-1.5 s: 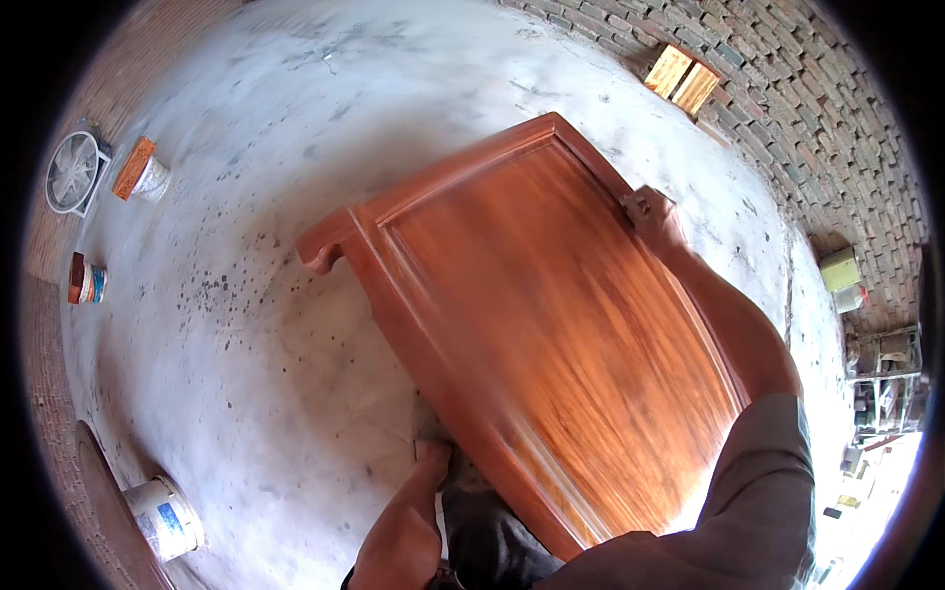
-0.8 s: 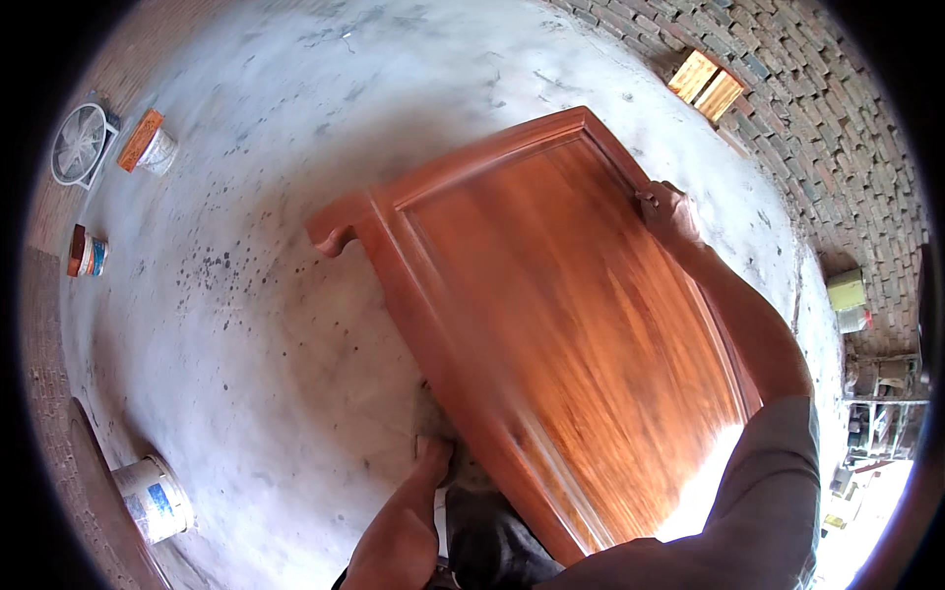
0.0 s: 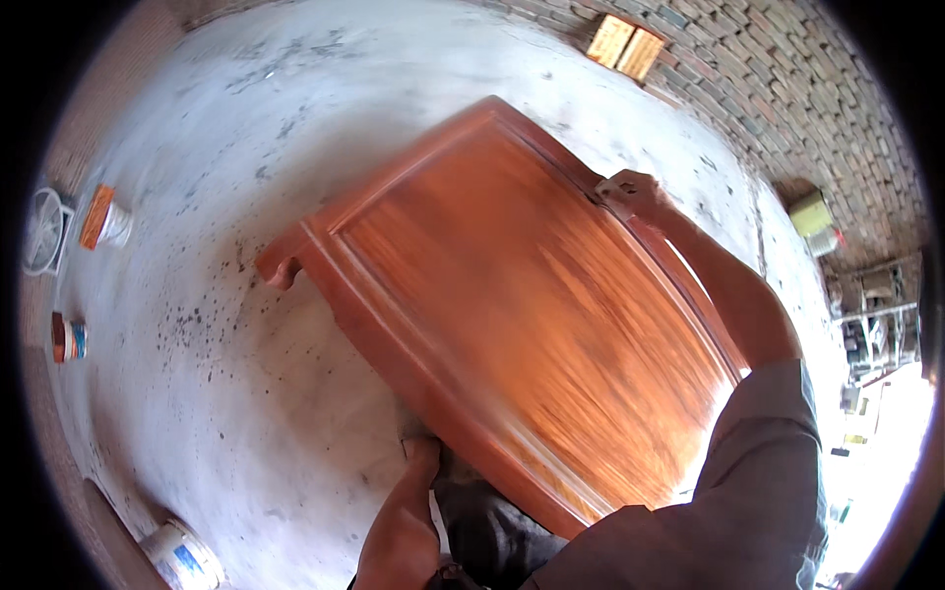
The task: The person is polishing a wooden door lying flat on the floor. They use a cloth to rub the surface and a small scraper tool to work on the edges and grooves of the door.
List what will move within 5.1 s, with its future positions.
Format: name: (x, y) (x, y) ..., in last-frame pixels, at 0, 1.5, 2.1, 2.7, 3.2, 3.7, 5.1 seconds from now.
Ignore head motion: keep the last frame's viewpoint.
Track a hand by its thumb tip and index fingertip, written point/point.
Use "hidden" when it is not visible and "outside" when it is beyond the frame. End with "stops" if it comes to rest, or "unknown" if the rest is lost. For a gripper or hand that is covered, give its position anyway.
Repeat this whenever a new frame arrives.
small flat scraper tool: (602, 192) (613, 205) (494, 126) (429, 170) (407, 184) (500, 118) (499, 121)
right hand: (606, 187)/(607, 188) (608, 203)/(609, 193) (501, 124)/(497, 121) (443, 167)/(429, 163) (421, 178)/(401, 178) (507, 119)/(499, 111) (504, 114)/(499, 111)

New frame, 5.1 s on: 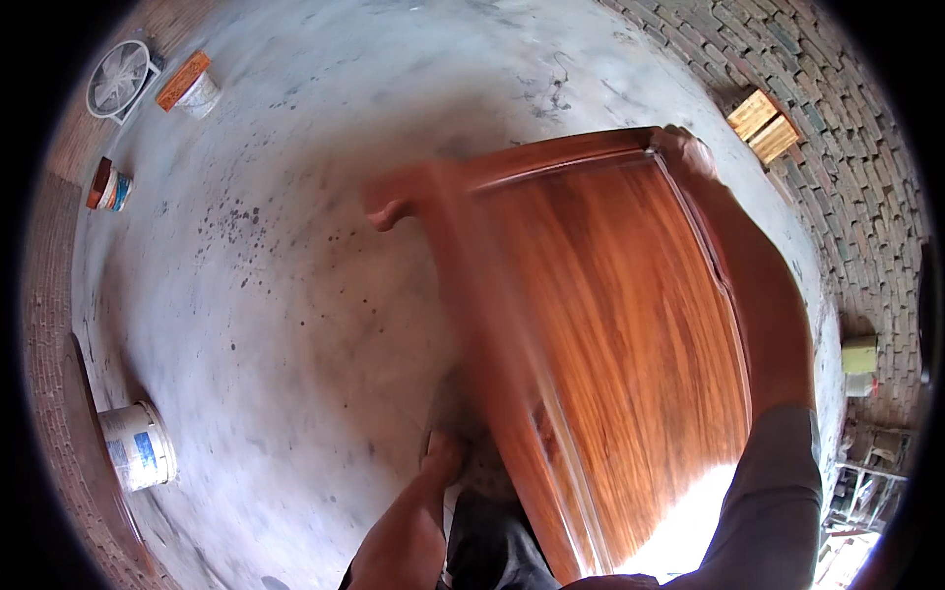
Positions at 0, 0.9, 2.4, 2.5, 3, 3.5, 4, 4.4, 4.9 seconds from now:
small flat scraper tool: (653, 149) (539, 165) (474, 179) (483, 198) (673, 405) outside outside stops
left hand: (460, 445)/(462, 434) (465, 450)/(467, 440) (466, 454)/(467, 454) (460, 473)/(463, 474) outside outside outside/(662, 581) (674, 531)/(667, 524) (665, 587)/outside
right hand: (660, 144)/(656, 139) (561, 169)/(550, 157) (463, 155)/(472, 153) (464, 160)/(475, 160) (659, 389)/(660, 396) (709, 587)/(717, 583) outside/(716, 589) (707, 582)/(744, 572) outside/(684, 561)

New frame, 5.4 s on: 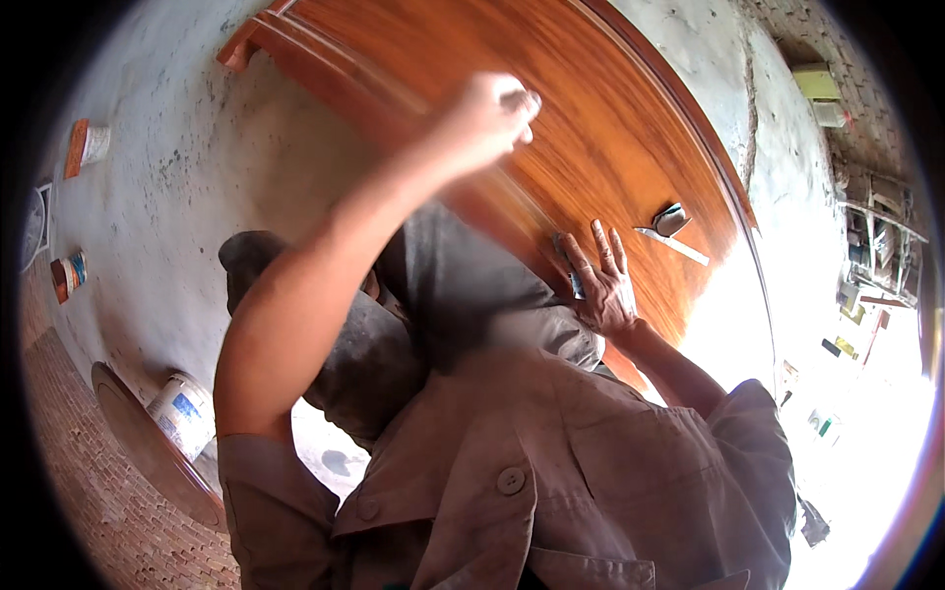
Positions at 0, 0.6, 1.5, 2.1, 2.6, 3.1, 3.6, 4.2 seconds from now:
dark blue-grey sanding cloth: (569, 267) (581, 300) (510, 239) (564, 312) (571, 322) (515, 266) (359, 171) (351, 150)
left hand: (538, 106)/(530, 119) (443, 48)/(439, 60) (448, 41)/(445, 56) (447, 50)/(438, 72) (443, 73)/(424, 105) (391, 43)/(371, 92) (259, 31)/(280, 56) (311, 31)/(302, 79)
right hand: (569, 286)/(570, 242) (564, 286)/(564, 233) (541, 257)/(518, 211) (541, 296)/(536, 240) (551, 288)/(543, 244) (539, 268)/(523, 226) (441, 180)/(428, 134) (420, 156)/(403, 113)

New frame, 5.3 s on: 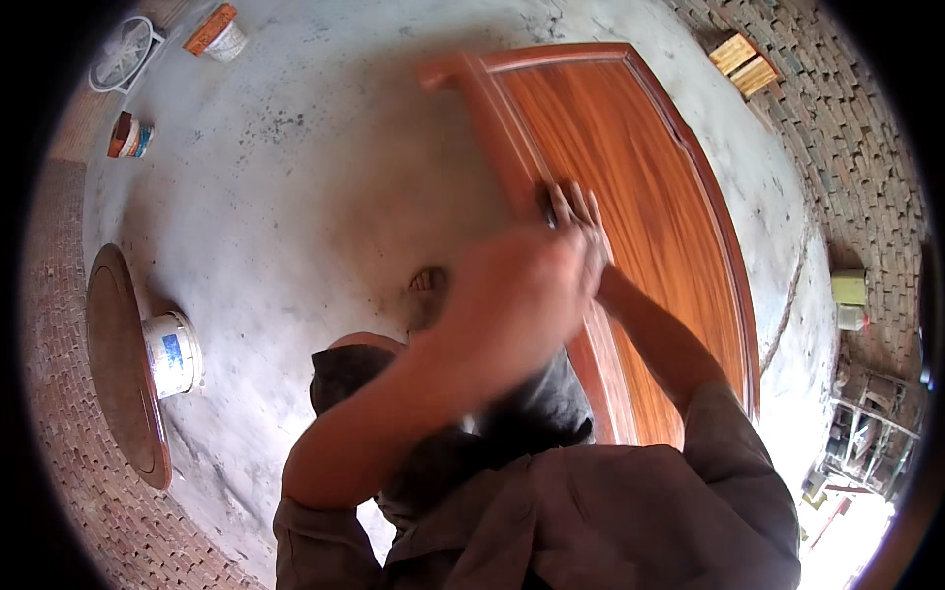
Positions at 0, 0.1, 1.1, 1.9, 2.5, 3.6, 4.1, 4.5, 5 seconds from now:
dark blue-grey sanding cloth: (549, 209) (547, 219) (496, 95) (540, 217) (533, 236) (578, 308) (533, 197) (480, 74) (560, 258)
left hand: (583, 265)/(556, 277) (573, 369)/(567, 362) (576, 443)/(566, 432) (567, 451)/(561, 436) (564, 437)/(557, 428) (571, 454)/(582, 418) (580, 443)/(584, 403) (569, 426)/(566, 389) (572, 438)/(576, 401)
right hand: (543, 239)/(554, 194) (541, 228)/(549, 186) (492, 93)/(497, 69) (532, 223)/(529, 188) (528, 230)/(525, 195) (572, 301)/(559, 265) (528, 198)/(518, 167) (469, 78)/(469, 63) (550, 269)/(546, 218)

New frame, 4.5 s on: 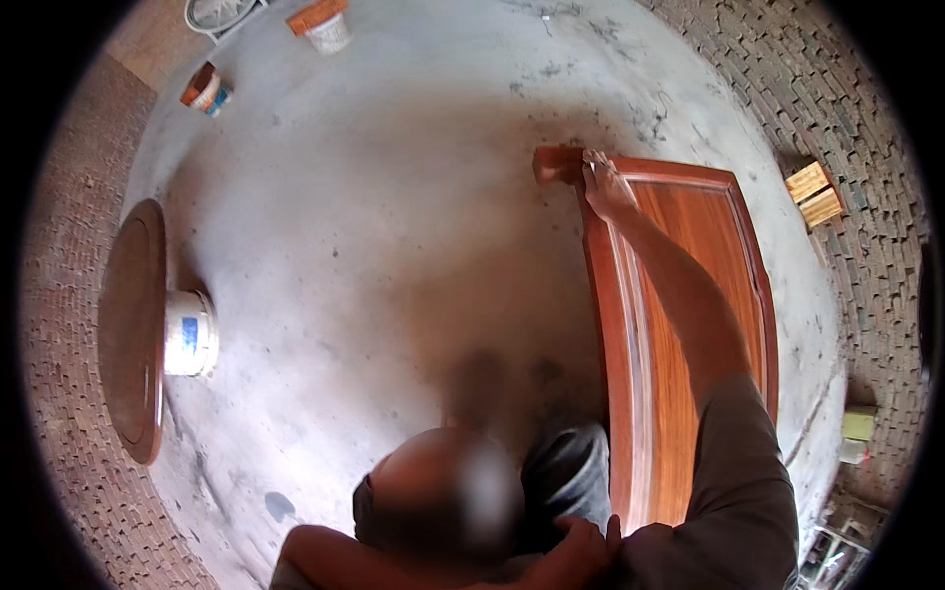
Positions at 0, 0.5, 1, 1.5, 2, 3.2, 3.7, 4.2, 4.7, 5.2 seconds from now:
dark blue-grey sanding cloth: (592, 173) (632, 397) (604, 284) (620, 291) (584, 193) (617, 496) (644, 461) (666, 461) (667, 468) (603, 307)
left hand: (604, 555)/(609, 522) (608, 569)/(618, 536) (599, 567)/(609, 533) (608, 580)/(630, 551) (603, 557)/(613, 523) (585, 574)/(592, 559) (595, 576)/(594, 567) (607, 552)/(603, 530) (540, 406)/(524, 399) (562, 259)/(565, 215)
right hand: (582, 174)/(584, 156) (620, 406)/(631, 355) (605, 283)/(601, 250) (614, 288)/(615, 255) (576, 189)/(575, 169) (609, 492)/(633, 462) (640, 459)/(665, 428) (666, 455)/(682, 428) (672, 473)/(671, 438) (602, 317)/(601, 287)

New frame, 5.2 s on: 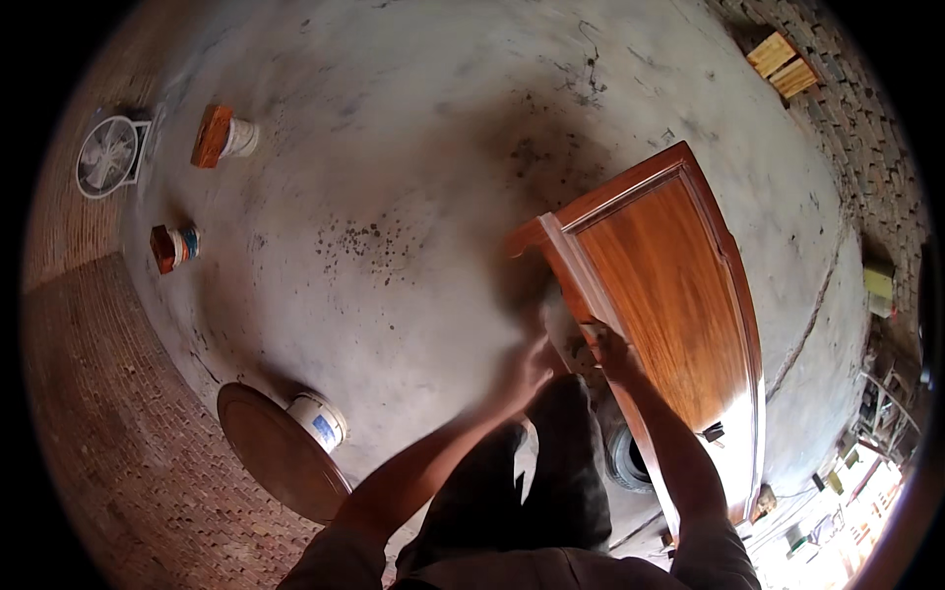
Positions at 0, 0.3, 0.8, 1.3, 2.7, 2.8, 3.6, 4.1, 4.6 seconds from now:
dark blue-grey sanding cloth: (592, 338) (573, 292) (562, 225) (665, 184) (578, 225) (570, 216) (555, 222) (545, 229) (510, 256)
left hand: (548, 375)/(544, 337) (526, 302)/(518, 280) (542, 250)/(524, 237) (543, 260)/(529, 247) (541, 243)/(525, 233) (543, 247)/(526, 238) (543, 249)/(528, 237) (537, 257)/(536, 249) (530, 263)/(528, 251)
right hand: (592, 346)/(588, 321) (575, 291)/(574, 285) (560, 231)/(566, 226) (658, 190)/(653, 189) (572, 231)/(567, 228) (561, 224)/(556, 219) (551, 234)/(548, 226) (545, 241)/(539, 241) (521, 263)/(504, 260)

